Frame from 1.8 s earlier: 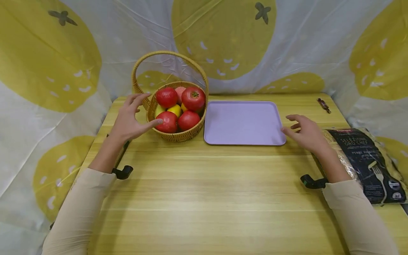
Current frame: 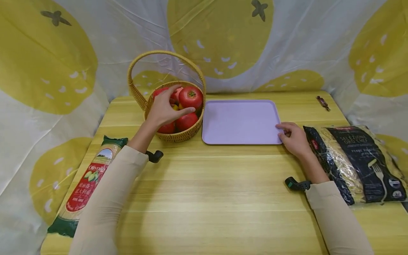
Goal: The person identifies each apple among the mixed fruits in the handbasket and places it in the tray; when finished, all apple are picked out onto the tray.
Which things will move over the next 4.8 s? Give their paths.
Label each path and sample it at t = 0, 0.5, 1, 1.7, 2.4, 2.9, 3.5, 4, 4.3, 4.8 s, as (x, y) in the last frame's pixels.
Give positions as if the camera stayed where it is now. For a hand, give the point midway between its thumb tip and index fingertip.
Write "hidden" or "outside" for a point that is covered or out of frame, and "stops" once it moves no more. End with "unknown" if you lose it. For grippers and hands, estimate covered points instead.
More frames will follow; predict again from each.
red apple: (191, 98) (191, 98) (192, 98) (192, 97) (187, 97) (184, 99) (207, 108) (228, 105) stops
left hand: (183, 97) (188, 95) (192, 95) (192, 95) (187, 93) (186, 96) (206, 106) (225, 102) stops

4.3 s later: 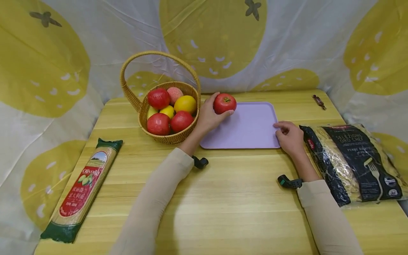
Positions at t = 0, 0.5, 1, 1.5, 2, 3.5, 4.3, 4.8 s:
left hand: (221, 101) (220, 102) (218, 104) (217, 110) (186, 103) (156, 92) stops

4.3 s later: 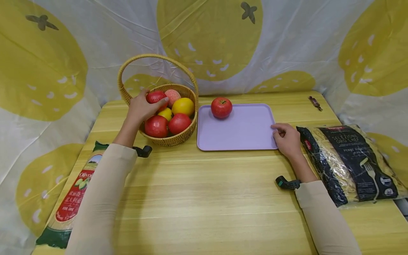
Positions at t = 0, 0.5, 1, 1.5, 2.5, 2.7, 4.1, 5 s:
red apple: (157, 100) (158, 100) (159, 99) (165, 99) (197, 111) (211, 114) (249, 109) (249, 111)
left hand: (153, 93) (154, 93) (156, 91) (164, 94) (197, 108) (211, 112) (247, 106) (241, 116)

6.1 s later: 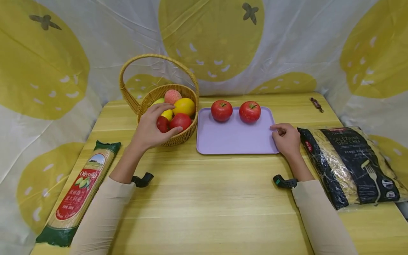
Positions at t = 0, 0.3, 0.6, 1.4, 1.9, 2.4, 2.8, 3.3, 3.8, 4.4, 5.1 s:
red apple: (159, 125) (159, 125) (159, 125) (157, 125) (158, 125) (158, 125) (156, 123) (153, 119) (154, 117) (170, 116) (202, 119)
left hand: (174, 119) (164, 122) (160, 122) (158, 123) (161, 125) (161, 126) (159, 123) (152, 117) (153, 112) (169, 112) (199, 117)

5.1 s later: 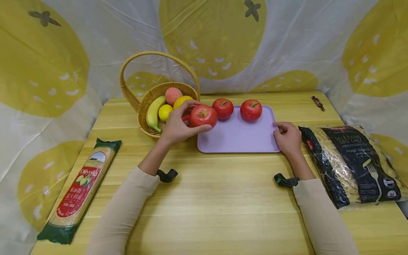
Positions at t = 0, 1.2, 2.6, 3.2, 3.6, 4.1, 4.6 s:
red apple: (203, 118) (222, 129) stops
left hand: (200, 116) (222, 127) (183, 115) (173, 114) (173, 115) (175, 117) (177, 117)

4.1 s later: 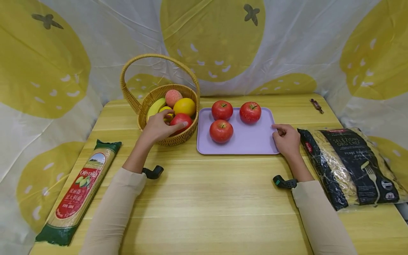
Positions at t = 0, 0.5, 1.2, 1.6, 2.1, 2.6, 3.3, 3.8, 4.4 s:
red apple: (181, 124) (181, 123) (180, 123) (177, 121) (176, 115) (183, 112) (209, 113) (235, 119) (255, 127)
left hand: (175, 118) (177, 118) (177, 120) (175, 118) (175, 112) (183, 109) (209, 110) (236, 116) (254, 125)

